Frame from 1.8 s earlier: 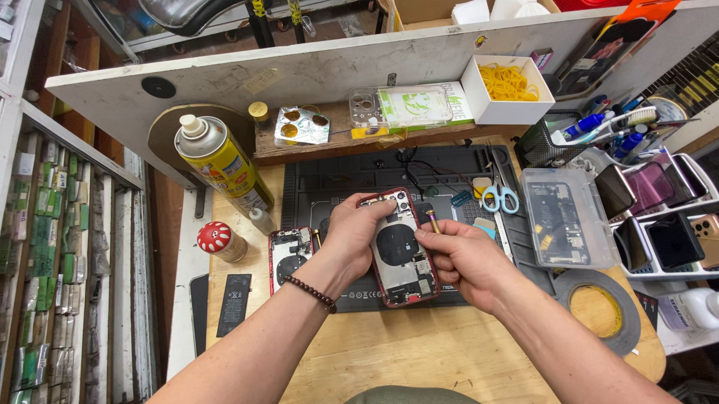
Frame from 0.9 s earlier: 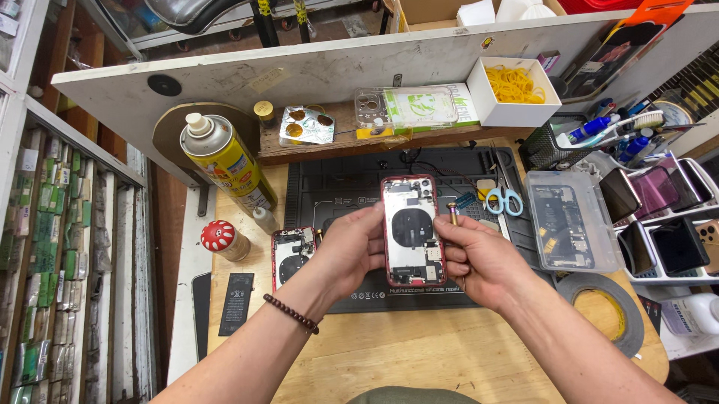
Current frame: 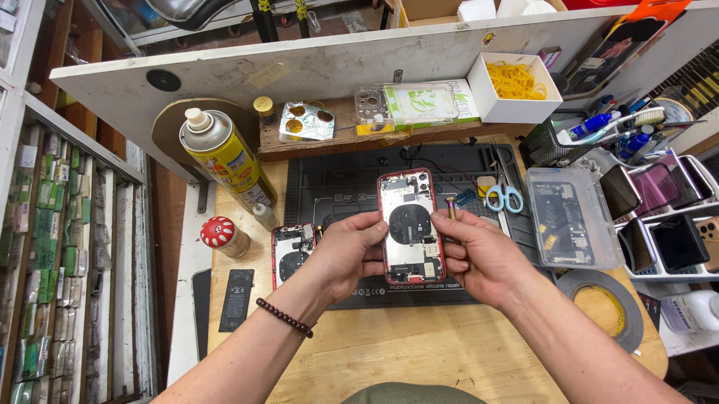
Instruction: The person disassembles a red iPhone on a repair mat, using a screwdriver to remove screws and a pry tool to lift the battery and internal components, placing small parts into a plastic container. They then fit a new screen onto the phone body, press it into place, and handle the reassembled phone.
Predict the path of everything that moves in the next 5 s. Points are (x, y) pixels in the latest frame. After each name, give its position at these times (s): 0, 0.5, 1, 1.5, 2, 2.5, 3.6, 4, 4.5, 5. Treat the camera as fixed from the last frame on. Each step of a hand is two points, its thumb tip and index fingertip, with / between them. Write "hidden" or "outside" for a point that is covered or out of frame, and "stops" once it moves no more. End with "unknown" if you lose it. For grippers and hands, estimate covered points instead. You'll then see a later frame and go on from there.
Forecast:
red iPhone housing: (410, 227) (411, 226) (414, 218) (411, 221) (422, 216) (440, 206) (478, 197) (468, 210) (465, 213) (464, 206)
left hand: (385, 222)/(399, 218) (390, 218)/(393, 205) (390, 216)/(384, 195) (388, 218)/(384, 202) (406, 204)/(408, 186) (430, 219)/(434, 187) (424, 211)/(423, 204) (424, 165)/(420, 164) (413, 160)/(410, 175) (432, 203)/(434, 178)
right hand: (439, 216)/(438, 218) (441, 221)/(441, 222) (439, 212)/(445, 199) (431, 212)/(436, 195) (437, 211)/(431, 204) (455, 189)/(422, 212) (519, 174)/(437, 185) (502, 183)/(424, 203) (493, 181)/(428, 206) (499, 179)/(444, 192)

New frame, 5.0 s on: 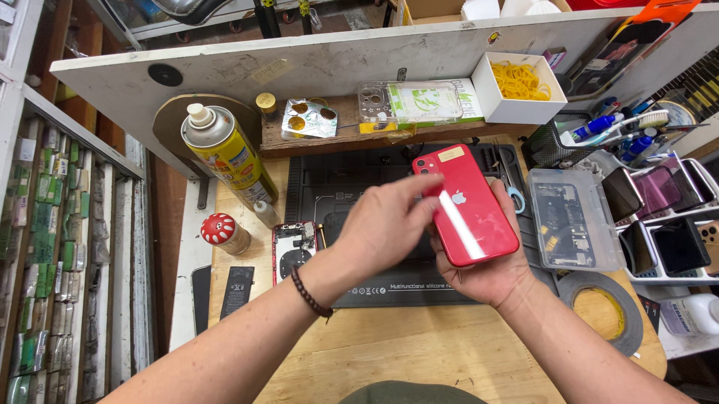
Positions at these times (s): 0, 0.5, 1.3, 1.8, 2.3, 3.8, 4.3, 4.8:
red iPhone housing: (465, 205) (447, 220) (434, 230) (480, 225) (471, 229) (481, 224) (479, 221) (520, 196)
brass screwdriver: hidden hidden (483, 216) (518, 214) (582, 206) (486, 279) (507, 282) (507, 282)
purple iPhone with black screen: (638, 249) (638, 249) (638, 249) (638, 249) hidden (364, 209) (387, 234) (386, 241)
left hand: (434, 202)/(436, 177) (448, 241)/(445, 243) (405, 210)/(418, 215) (451, 205)/(449, 213) (461, 220)/(459, 224) (358, 175)/(368, 177) (408, 234)/(389, 213) (396, 273)/(393, 217)
right hand: (501, 179)/(445, 192) (461, 198)/(437, 220) (463, 219)/(456, 216) (499, 216)/(502, 217) (555, 214)/(562, 215) (488, 278)/(485, 268) (473, 239)/(504, 204) (508, 231)/(543, 181)

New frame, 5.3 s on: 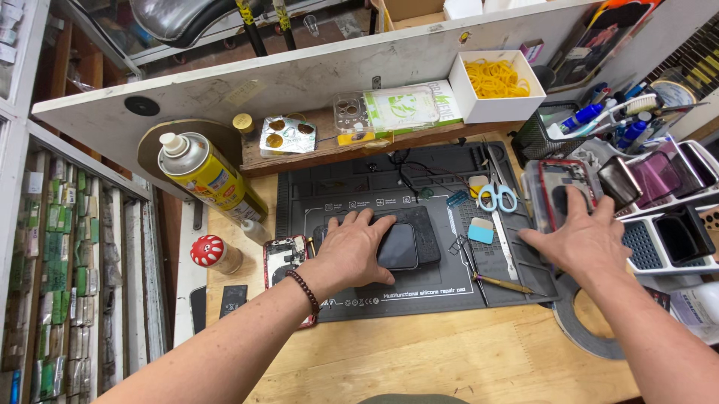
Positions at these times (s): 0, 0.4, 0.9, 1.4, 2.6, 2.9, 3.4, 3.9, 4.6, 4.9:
red iPhone housing: (567, 193) (585, 194) (577, 197) (609, 202) (556, 200) (560, 199) (578, 203) stops
purple iPhone with black screen: (382, 246) (383, 245) (383, 245) (385, 242) hidden hidden (373, 249) (378, 247) (381, 228) (397, 228)
clear plastic container: (562, 208) (574, 209) (561, 210) (588, 217) (564, 206) (574, 210) (573, 221) stops
left hand: (388, 287)/(392, 218) (390, 285)/(392, 218) (391, 285)/(393, 218) (409, 275)/(399, 209) (554, 89)/(551, 73) (550, 124)/(546, 111) (493, 140)/(491, 126) (379, 258)/(367, 215) (374, 238)/(362, 221) (374, 238)/(379, 226)
right hand: (523, 237)/(575, 188) (542, 239)/(593, 183) (560, 251)/(591, 181) (568, 253)/(618, 191) (519, 256)/(556, 193) (528, 219)/(568, 188) (508, 196)/(508, 190) (475, 188)/(488, 177) (479, 193)/(498, 185) (480, 182)/(489, 182)

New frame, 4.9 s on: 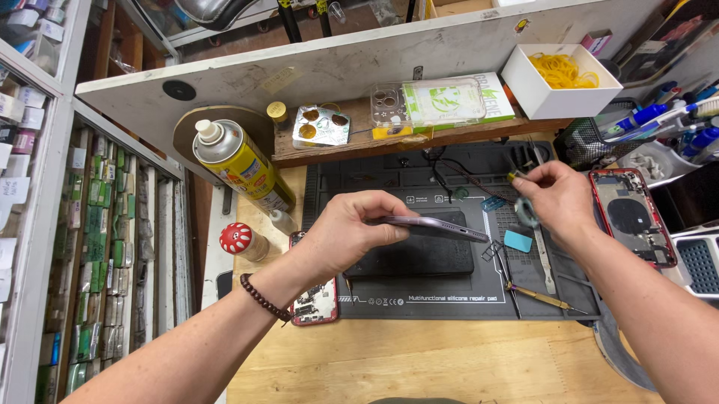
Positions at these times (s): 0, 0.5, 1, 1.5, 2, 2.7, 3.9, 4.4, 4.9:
purple iPhone with black screen: (427, 228) (428, 227) (406, 238) (415, 240) (418, 240) (416, 240) (408, 240) stops
yellow pry tool: (516, 177) (548, 174) (477, 204) (439, 205) (438, 205) (434, 205) (433, 216) (417, 214) (421, 204)
left hand: (401, 236)/(407, 224) (407, 232)/(413, 217) (404, 233)/(409, 212) (421, 268)/(410, 225) (421, 269)/(410, 228) (417, 268)/(406, 226) (391, 270)/(396, 215) stops
right hand: (516, 182)/(526, 183) (545, 170)/(544, 161) (480, 213)/(480, 196) (447, 204)/(445, 196) (445, 206)/(445, 199) (439, 208)/(439, 199) (437, 219)/(437, 210) (430, 219)/(424, 207) (427, 212)/(427, 204)

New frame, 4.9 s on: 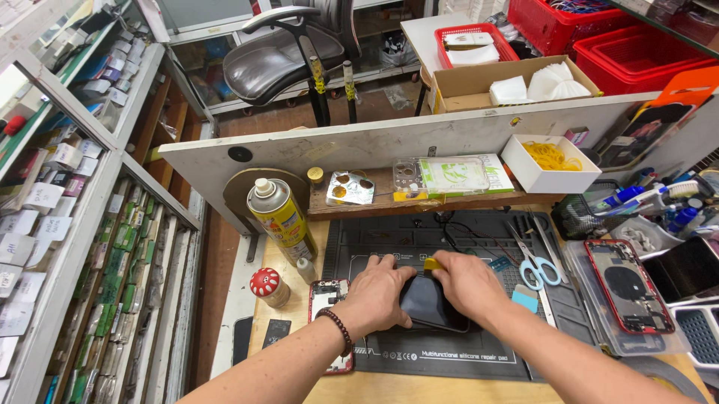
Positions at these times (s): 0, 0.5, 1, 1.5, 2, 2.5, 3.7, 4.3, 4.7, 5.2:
purple iPhone with black screen: (420, 300) (423, 299) (421, 300) (426, 282) (435, 291) (436, 287) (433, 265) (440, 271) (440, 270) (456, 267)
yellow pry tool: (433, 264) (430, 263) (448, 269) (454, 258) (458, 263) (501, 274) hidden hidden (514, 290) (514, 290)
left hand: (405, 329)/(413, 272) (405, 328)/(411, 271) (404, 329)/(410, 273) (402, 299)/(405, 261) (420, 307)/(424, 269) (430, 301)/(427, 279) (448, 304)/(441, 228) (448, 319)/(445, 239) (456, 317)/(448, 243) (473, 311)/(463, 232)
right hand: (437, 273)/(437, 266) (436, 273)/(432, 258) (451, 278)/(442, 261) (458, 269)/(446, 247) (456, 278)/(443, 252) (494, 287)/(498, 267) (448, 274)/(445, 232) (451, 271)/(444, 244) (452, 250)/(447, 247) (462, 233)/(466, 238)

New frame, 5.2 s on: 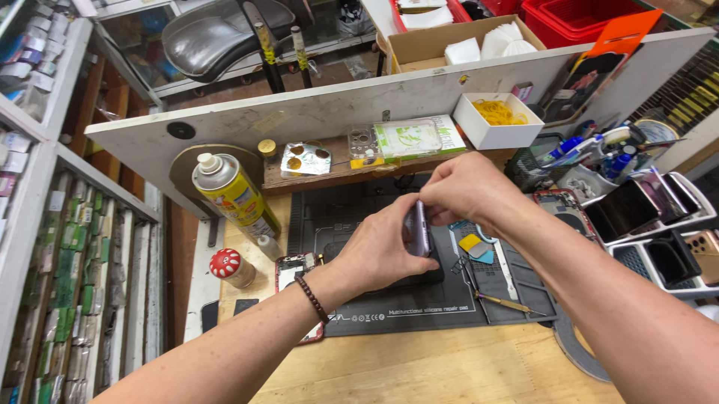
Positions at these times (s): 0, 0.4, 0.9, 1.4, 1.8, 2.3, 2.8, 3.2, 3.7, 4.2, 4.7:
purple iPhone with black screen: (418, 230) (416, 246) (417, 252) (425, 241) (383, 219) (415, 254) (399, 248) (396, 238) (397, 242) stops
left hand: (435, 269)/(423, 195) (428, 287)/(413, 183) (426, 285)/(431, 208) (432, 272)/(419, 206) (407, 223)/(372, 184) (418, 298)/(457, 266) (404, 220)/(394, 208) (378, 203)/(399, 207) (392, 236)/(397, 221) (392, 241)/(397, 227) (390, 233)/(397, 222)
right hand: (423, 197)/(427, 201) (419, 214)/(424, 214) (415, 211)/(419, 216) (414, 221)/(414, 227) (419, 253)/(422, 248) (428, 230)/(403, 244) (399, 252)/(398, 231) (424, 233)/(409, 227) (442, 229)/(418, 221) (441, 232)/(420, 223) (431, 235)/(415, 221)

